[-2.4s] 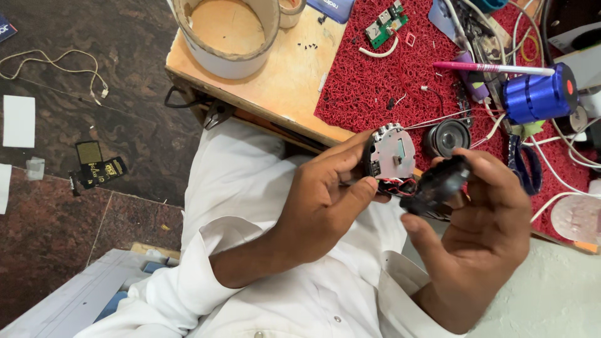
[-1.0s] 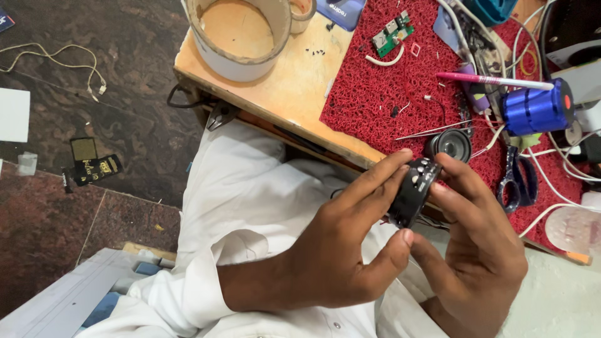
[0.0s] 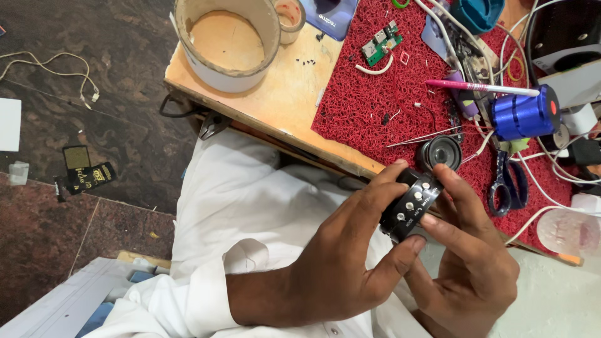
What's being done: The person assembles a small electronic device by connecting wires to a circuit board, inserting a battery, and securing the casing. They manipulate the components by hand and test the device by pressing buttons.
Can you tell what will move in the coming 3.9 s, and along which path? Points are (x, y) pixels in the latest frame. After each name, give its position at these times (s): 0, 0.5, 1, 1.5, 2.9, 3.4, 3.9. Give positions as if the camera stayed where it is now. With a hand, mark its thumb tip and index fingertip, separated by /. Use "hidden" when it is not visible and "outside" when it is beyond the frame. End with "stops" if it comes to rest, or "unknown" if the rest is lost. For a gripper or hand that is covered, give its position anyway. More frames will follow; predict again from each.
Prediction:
round black speaker base with circuit board: (396, 199) (405, 192) (408, 206) (398, 217) (377, 203) (376, 207) (391, 200)
round black speaker cover with white sticker: (414, 207) (421, 213) (399, 226) (390, 239) (362, 212) (362, 219) (373, 205)
black cord wrist strap: hidden hidden hidden (418, 208) hidden hidden (455, 238)
left hand: (417, 245)/(398, 193) (422, 242)/(404, 192) (389, 239)/(400, 210) (377, 246)/(394, 219) (357, 229)/(359, 193) (355, 233)/(363, 194) (369, 218)/(370, 190)
right hand: (397, 240)/(430, 215) (406, 238)/(438, 218) (399, 236)/(438, 201) (393, 256)/(422, 228) (421, 245)/(446, 230) (428, 239)/(455, 229) (435, 239)/(453, 217)

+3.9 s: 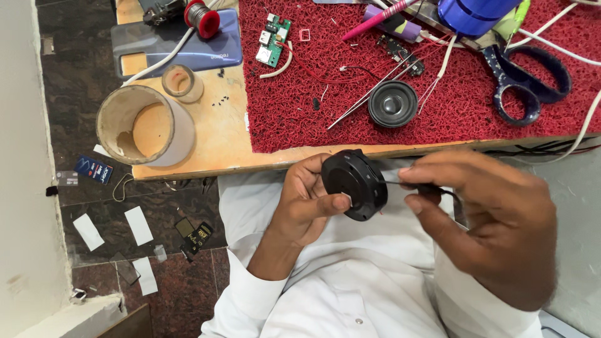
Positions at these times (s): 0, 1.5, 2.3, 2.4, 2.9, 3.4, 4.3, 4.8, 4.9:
round black speaker base with circuit board: (370, 171) (371, 172) (303, 114) (303, 140) (357, 219) (350, 212) (340, 218) (332, 206) (331, 199)
round black speaker cover with white sticker: (351, 186) (350, 172) (303, 141) (313, 156) (355, 244) (351, 245) hidden hidden hidden
black cord wrist strap: (432, 190) (391, 150) (361, 132) (368, 139) (481, 134) (453, 90) (514, 132) (497, 136) (509, 123)
left hand: (346, 203)/(347, 171) (337, 184)/(347, 139) (309, 159)/(270, 110) (315, 170)/(268, 117) (330, 230)/(336, 232) (335, 222)/(334, 230) (320, 227)/(327, 239) (316, 216)/(318, 222) (314, 212)/(317, 214)
right hand: (412, 199)/(412, 168) (377, 202)/(387, 190) (402, 170)/(410, 140) (411, 168)/(396, 148) (444, 193)/(424, 177) (417, 173)/(405, 152) (477, 164)/(480, 146) (554, 130)/(553, 126) (590, 110)/(577, 105)

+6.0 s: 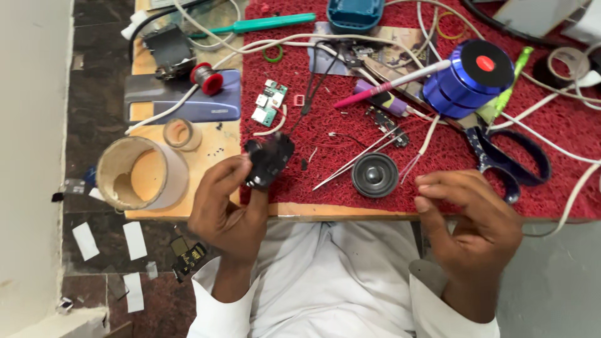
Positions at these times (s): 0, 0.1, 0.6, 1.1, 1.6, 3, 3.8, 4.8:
round black speaker base with circuit board: (257, 155) (248, 150) (234, 170) hidden hidden hidden hidden hidden
round black speaker cover with white sticker: (272, 161) (263, 159) (256, 165) (253, 171) (244, 169) (241, 170) (245, 172) (253, 168)
left hand: (261, 171)/(247, 160) (266, 171)/(233, 154) (260, 184)/(219, 154) (256, 195)/(220, 158) (250, 191)/(212, 157) (250, 195)/(212, 158) (259, 202)/(218, 160) (260, 190)/(223, 151)
right hand: (419, 193)/(428, 189) (408, 199)/(418, 194) (294, 205)/(291, 180) (273, 183)/(279, 138) (314, 167)/(312, 141) (265, 181)/(253, 171) (263, 183)/(259, 174) (285, 167)/(284, 153)

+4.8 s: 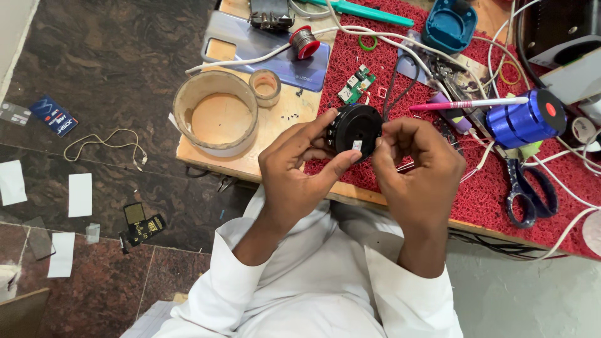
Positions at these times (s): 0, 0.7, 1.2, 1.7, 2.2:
round black speaker cover with white sticker: (357, 131) (357, 137) (373, 149) (372, 146) (441, 129)
left hand: (354, 154)/(332, 107) (351, 153)/(335, 109) (359, 198)/(353, 126) (366, 189)/(353, 113) (363, 189)/(343, 118)
right hand: (381, 140)/(388, 127) (349, 181)/(374, 114) (361, 187)/(387, 123) (366, 181)/(387, 124) (423, 146)/(458, 106)

